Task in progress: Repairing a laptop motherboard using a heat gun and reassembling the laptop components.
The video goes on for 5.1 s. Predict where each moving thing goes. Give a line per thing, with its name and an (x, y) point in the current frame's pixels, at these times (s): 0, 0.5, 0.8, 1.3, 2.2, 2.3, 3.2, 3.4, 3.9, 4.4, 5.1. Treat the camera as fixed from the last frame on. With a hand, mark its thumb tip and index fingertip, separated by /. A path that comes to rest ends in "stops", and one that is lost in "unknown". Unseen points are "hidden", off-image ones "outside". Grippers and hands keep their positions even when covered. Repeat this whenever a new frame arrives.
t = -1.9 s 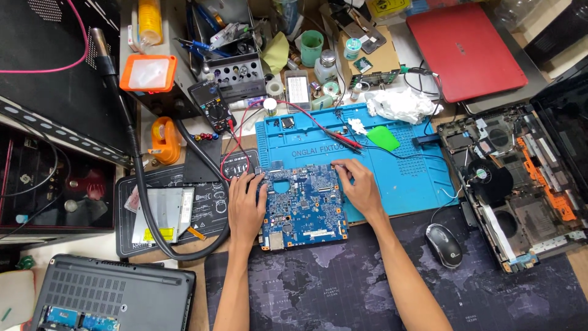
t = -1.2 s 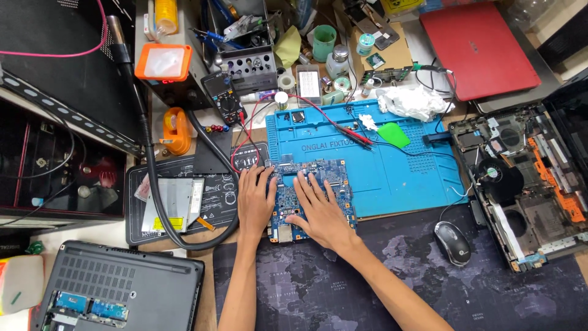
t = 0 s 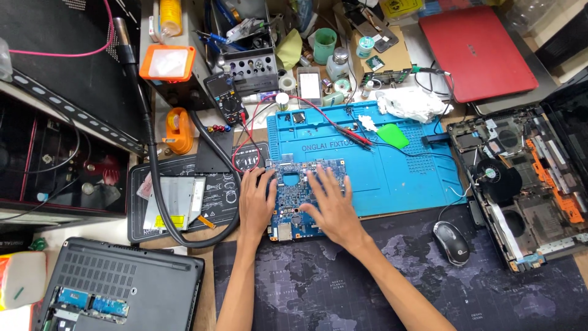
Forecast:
blue laptop motherboard: (309, 200) (310, 200) (309, 200) (309, 201) (327, 195) (330, 195) (393, 179) (443, 174) (504, 176) stops
left hand: (276, 180)/(274, 171) (276, 198)/(275, 190) (280, 200)/(280, 190) (277, 211)/(274, 194) (305, 196)/(305, 182) (310, 194)/(309, 180) (353, 168)/(353, 152) (382, 166)/(391, 152) (442, 153)/(451, 148) (459, 153)/(467, 144) (415, 159)/(425, 151)
right hand: (298, 206)/(307, 174) (342, 187)/(349, 177) (345, 189)/(347, 181) (345, 189)/(345, 178) (370, 187)/(372, 174) (375, 187)/(375, 174) (440, 194)/(444, 184) (493, 203)/(498, 191) (541, 217)/(552, 215) (541, 220)/(550, 221) (465, 197)/(473, 188)

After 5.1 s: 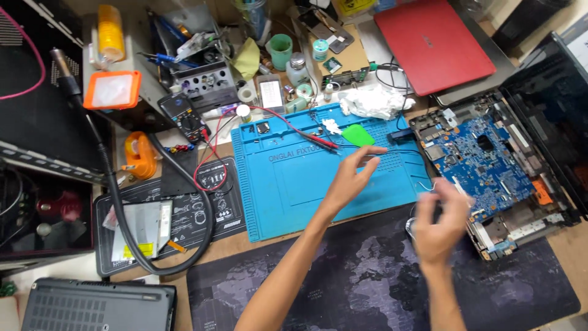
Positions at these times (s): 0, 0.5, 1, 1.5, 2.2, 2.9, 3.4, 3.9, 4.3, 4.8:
black laptop with open underside panel: (99, 310) (99, 310) (99, 310) (99, 310) outside outside outside (193, 289) (276, 246) (299, 231)
left hand: (378, 158)/(387, 148) (288, 198)/(291, 183) (271, 229)/(273, 212) (96, 287)/(98, 275) (38, 299)/(23, 311) (38, 293)/(33, 299) (16, 298)/(20, 321) (112, 264)/(113, 271) (204, 206)/(196, 206) (241, 181)/(234, 174)
right hand: (430, 191)/(435, 182) (318, 223)/(320, 210) (297, 234)/(295, 228) outside/(173, 315) outside outside (175, 326)/(190, 330) (271, 233)/(273, 235) (345, 212)/(350, 208) (365, 218)/(378, 214)

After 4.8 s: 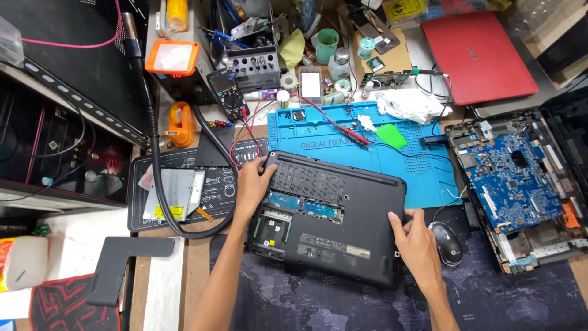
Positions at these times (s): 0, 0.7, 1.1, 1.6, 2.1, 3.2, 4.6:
black heat gun hose: (180, 232) (180, 232) (180, 232) (180, 232) (177, 235) (149, 239) (150, 242)
left hand: (274, 164)/(266, 157) (280, 174)/(266, 161) (265, 187)/(263, 175) (178, 193)/(168, 179) (168, 208)/(155, 187) (126, 214)/(127, 217) (264, 176)/(270, 166)
right hand: (392, 217)/(404, 215) (387, 220)/(406, 218) (384, 220)/(409, 215) (251, 226)/(245, 213) (226, 227)/(223, 220) (187, 234)/(189, 227) (301, 171)/(299, 159)

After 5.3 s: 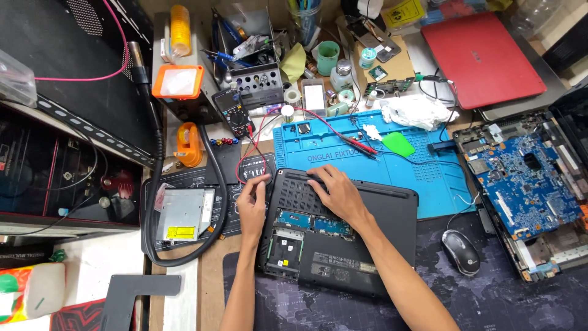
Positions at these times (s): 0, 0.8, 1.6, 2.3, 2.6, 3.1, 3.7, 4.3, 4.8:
black-handled screwdriver: hidden hidden hidden hidden hidden (239, 97) (296, 123) (379, 153) (360, 169)
left hand: (262, 184)/(271, 176) (271, 175)/(278, 165) (269, 175)/(276, 166) (266, 173)/(276, 167) (267, 173)/(277, 167) (266, 173)/(277, 168) (267, 173)/(278, 168) stops
right hand: (311, 180)/(307, 172) (313, 178)/(309, 174) (311, 179)/(308, 173) (243, 124)/(222, 101) (242, 118)/(223, 96) (236, 115)/(227, 95) (300, 135)/(284, 119) (370, 148)/(370, 135) (344, 166)/(345, 168)

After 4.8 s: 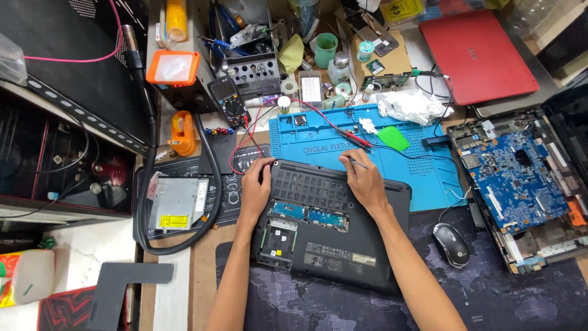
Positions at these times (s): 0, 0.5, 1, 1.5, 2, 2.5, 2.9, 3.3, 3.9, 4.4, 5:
black-handled screwdriver: (355, 162) (359, 154) (343, 144) (336, 144) (332, 145) (341, 141) (346, 137) (377, 136) (374, 123) (363, 127) (385, 119)
left hand: (266, 166)/(276, 159) (258, 169)/(260, 163) (276, 185)/(270, 172) (273, 207)/(268, 189) (273, 200)/(267, 182) stops
right hand: (339, 159)/(339, 161) (351, 153)/(353, 164) (346, 156)/(350, 168) (342, 157)/(348, 172) (339, 157)/(347, 173) (347, 151)/(352, 167) (352, 151)/(352, 160) (374, 150)/(374, 142) (366, 129)/(369, 131) (359, 131)/(367, 137) (374, 128)/(382, 132)

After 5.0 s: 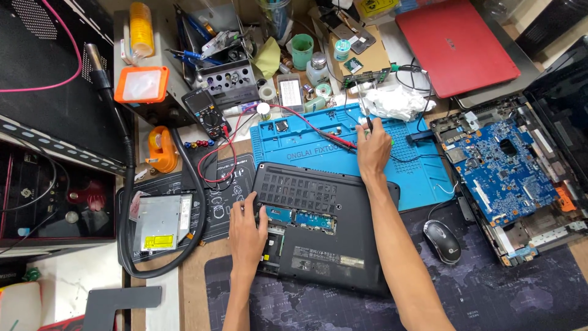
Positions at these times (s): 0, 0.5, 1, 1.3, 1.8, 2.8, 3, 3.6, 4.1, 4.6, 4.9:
black-handled screwdriver: (367, 117) (366, 117) (358, 118) (357, 120) (357, 119) (329, 139) (318, 138) (322, 155) stops
left hand: (261, 209)/(255, 195) (267, 192)/(264, 185) (323, 125)/(323, 123) (323, 119)/(325, 117) (325, 118)/(324, 115) (268, 181)/(273, 179) (268, 183)/(275, 178) (279, 187)/(287, 177) (285, 190)/(293, 180) stops
right hand: (357, 126)/(365, 130) (356, 120)/(358, 125) (350, 120)/(353, 127) (348, 120)/(351, 127) (350, 121)/(352, 129) (342, 128)/(340, 116) (326, 145)/(329, 138) (335, 143)/(336, 135) stops

